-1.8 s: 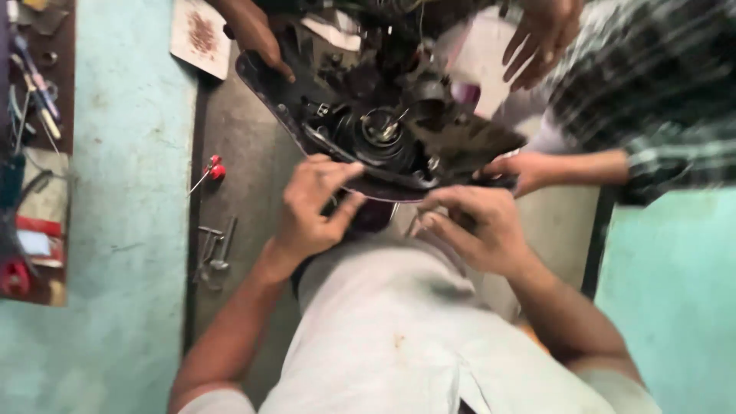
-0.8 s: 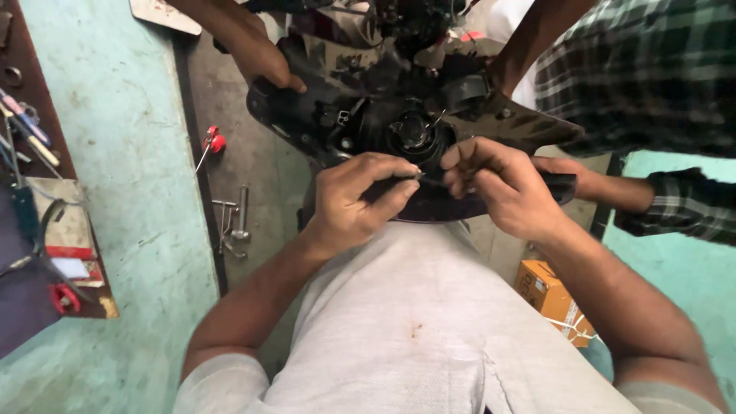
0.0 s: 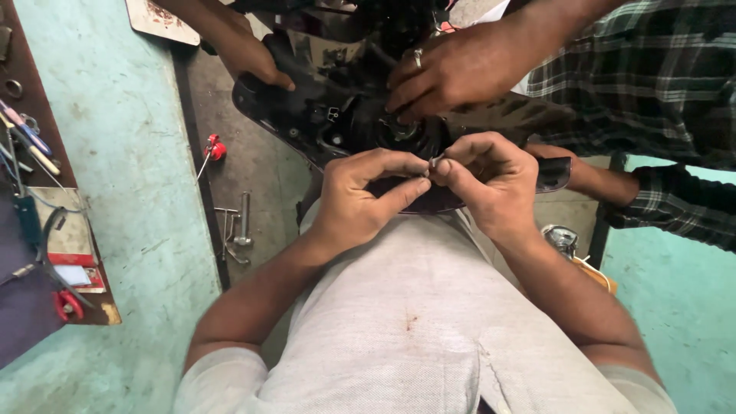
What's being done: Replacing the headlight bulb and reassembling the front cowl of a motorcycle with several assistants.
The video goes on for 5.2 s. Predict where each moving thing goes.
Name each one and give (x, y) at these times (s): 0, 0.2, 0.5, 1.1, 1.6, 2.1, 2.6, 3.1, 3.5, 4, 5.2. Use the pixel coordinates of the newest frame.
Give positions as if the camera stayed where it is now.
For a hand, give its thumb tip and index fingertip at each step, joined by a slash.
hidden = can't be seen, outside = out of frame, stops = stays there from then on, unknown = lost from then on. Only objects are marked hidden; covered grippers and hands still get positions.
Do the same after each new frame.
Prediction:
dark purple motorcycle front cowl: (397, 138) (397, 138) (397, 138) (397, 138) (397, 138) (397, 138) (397, 138) (411, 136) (419, 138) (418, 142) (411, 145)
headlight bulb with round black base: (400, 124) (400, 124) (400, 124) (400, 124) (400, 124) (400, 124) (400, 124) (439, 69) (448, 67) (448, 71) (435, 79)
left hand: (424, 183)/(422, 164) (428, 189)/(428, 170) (426, 189)/(426, 171) (427, 182)/(427, 156) (429, 186)/(428, 172) (435, 187)/(440, 170) (382, 123)/(376, 82) (401, 127)/(414, 89) (407, 130)/(414, 101) (406, 130)/(413, 104) (406, 137)/(409, 119)
right hand: (446, 163)/(449, 154) (446, 164)/(443, 156) (441, 166)/(452, 148) (438, 166)/(472, 162) (442, 184)/(452, 156) (442, 192)/(444, 173) (464, 126)/(467, 116) (456, 147)/(460, 138) (442, 152)/(449, 138) (440, 154)/(452, 145) (438, 164)/(439, 146)

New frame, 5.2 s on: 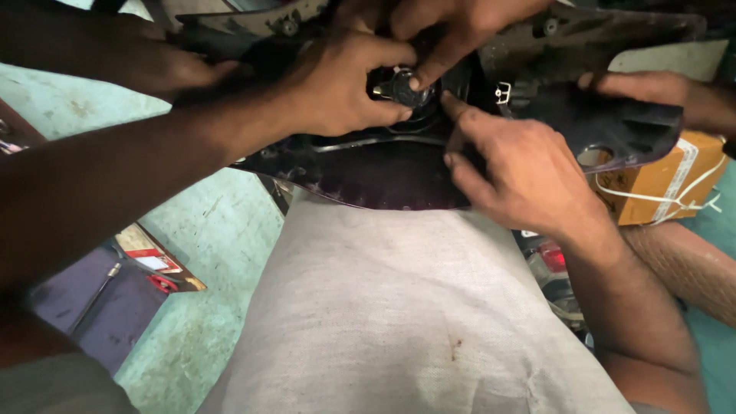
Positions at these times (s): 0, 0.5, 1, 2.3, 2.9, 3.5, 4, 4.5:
dark purple motorcycle front cowl: (414, 122) (409, 122) (407, 122) (417, 123) (425, 129) (429, 127) (426, 126) (425, 121)
left hand: (403, 115)/(406, 79) (403, 109)/(415, 59) (400, 105)/(413, 65) (401, 115)/(419, 65) (404, 119)/(424, 70) (405, 115)/(415, 71) (404, 115)/(407, 82) (404, 116)/(406, 81)
right hand: (452, 164)/(453, 129) (447, 148)/(450, 124) (435, 147)/(444, 126) (467, 148)/(466, 128) (495, 100)/(487, 104) (489, 89)/(469, 84) (485, 74)/(481, 90) (486, 71)/(476, 83)

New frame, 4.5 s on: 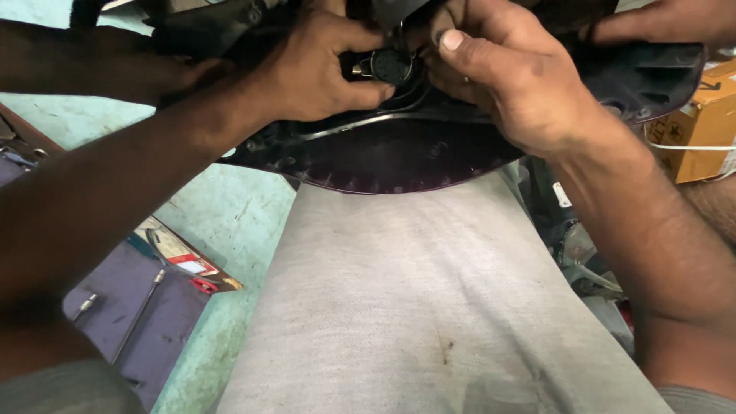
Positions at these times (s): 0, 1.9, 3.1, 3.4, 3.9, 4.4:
dark purple motorcycle front cowl: (405, 101) (399, 107) (376, 116) (379, 111) stops
headlight bulb with round black base: (390, 64) (380, 72) (373, 81) stops
left hand: (385, 99)/(384, 60) (381, 102)/(391, 60) (375, 110)/(385, 58) (381, 105)/(386, 52) (375, 109)/(383, 52) (372, 109)/(381, 53)

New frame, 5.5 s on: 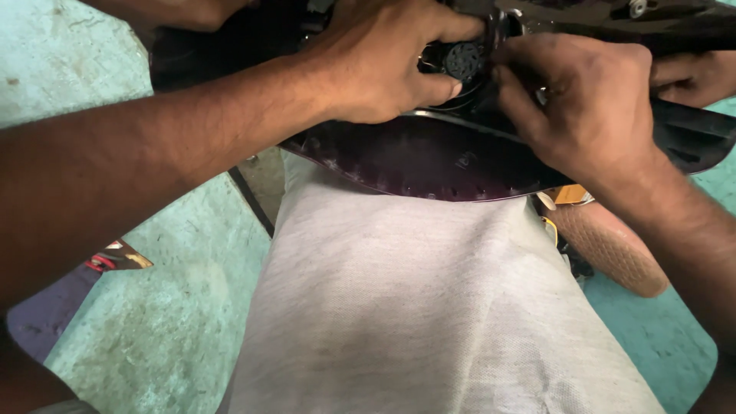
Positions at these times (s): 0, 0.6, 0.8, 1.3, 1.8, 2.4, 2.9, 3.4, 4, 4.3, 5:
dark purple motorcycle front cowl: (454, 101) (452, 101) (452, 100) (453, 98) (451, 100) (450, 98) (450, 96) (450, 91) (446, 98) (452, 86) outside
headlight bulb with round black base: (463, 60) (461, 61) (461, 58) (461, 57) (459, 58) (459, 56) (459, 52) (457, 48) (447, 56) (445, 56) outside
left hand: (457, 94)/(472, 42) (453, 92)/(466, 50) (455, 92)/(468, 46) (456, 91)/(472, 37) (453, 91)/(474, 36) (453, 88)/(472, 25) (451, 84)/(472, 30) (448, 87)/(469, 24) (445, 91)/(456, 29) (445, 93)/(454, 35) outside
right hand: (498, 76)/(500, 51) (489, 73)/(509, 63) (491, 74)/(509, 57) (491, 79)/(506, 53) (488, 70)/(504, 55) (487, 73)/(504, 51) (483, 78)/(516, 58) (485, 73)/(514, 66) (479, 80)/(507, 68) (488, 84)/(515, 69) (480, 23)/outside

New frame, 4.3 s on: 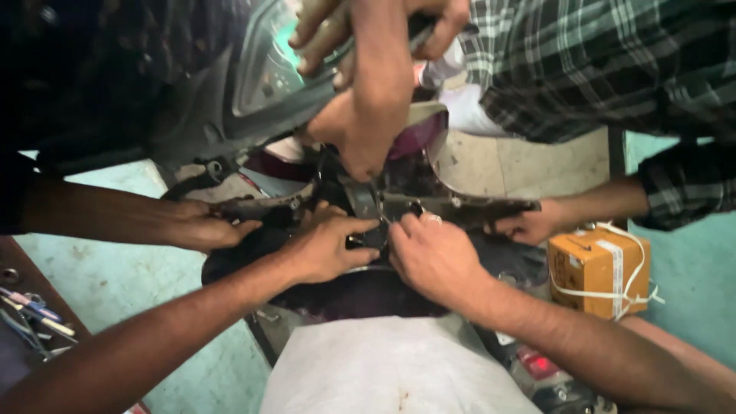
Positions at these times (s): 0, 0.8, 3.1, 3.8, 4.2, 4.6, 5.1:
blue-handled screwdriver: hidden hidden hidden hidden outside (652, 24) (591, 96)
dark purple motorcycle front cowl: (374, 255) (384, 189) (462, 253) (393, 138) (408, 152) (396, 155) (402, 152)
headlight bulb with round black base: (369, 238) (411, 157) hidden (397, 116) (412, 136) (402, 133) (403, 133)
left hand: (372, 259)/(373, 226) (404, 176)/(417, 152) (325, 243)/(329, 219) (395, 156)/(417, 128) (398, 155)/(419, 116) (392, 151)/(413, 115) (393, 148)/(411, 117)
right hand: (393, 253)/(405, 243) (377, 224)/(371, 208) (87, 249)/(71, 249) (410, 60)/(425, 21) (610, 30)/outside (642, 66)/(635, 14) (556, 103)/(599, 52)

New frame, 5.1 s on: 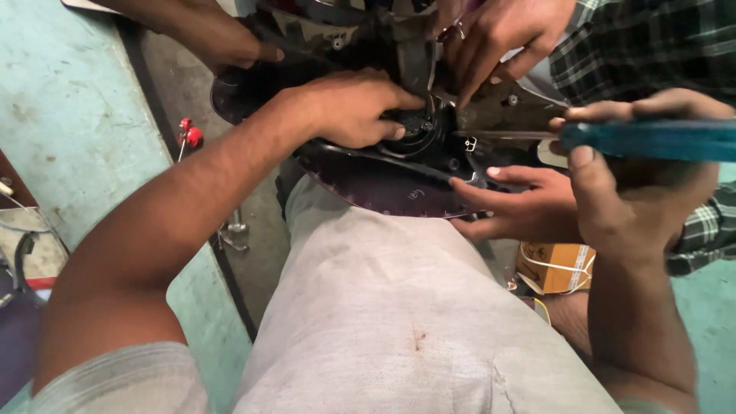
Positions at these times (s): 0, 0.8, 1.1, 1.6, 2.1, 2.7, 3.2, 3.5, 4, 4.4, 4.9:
blue-handled screwdriver: (609, 139) (495, 205) (499, 208) (500, 212) (457, 128) (439, 122) (435, 125) (482, 112) (461, 132) stops
left hand: (401, 136)/(422, 105) (402, 136)/(423, 105) (400, 137)/(424, 106) (401, 137)/(425, 107) (399, 137)/(425, 110) (402, 135)/(415, 118) (401, 131)/(416, 110) (401, 130)/(419, 101) (403, 134)/(423, 107) (407, 136)/(427, 111) (413, 134)/(427, 113)
right hand: (577, 138)/(628, 99) (462, 212)/(499, 192) (485, 195)/(507, 172) (482, 198)/(484, 163) (455, 147)/(451, 112) (431, 131)/(442, 111) (436, 144)/(447, 123) (454, 128)/(468, 109) (446, 140)/(443, 114) (445, 136)/(447, 113) (448, 138)/(454, 123)

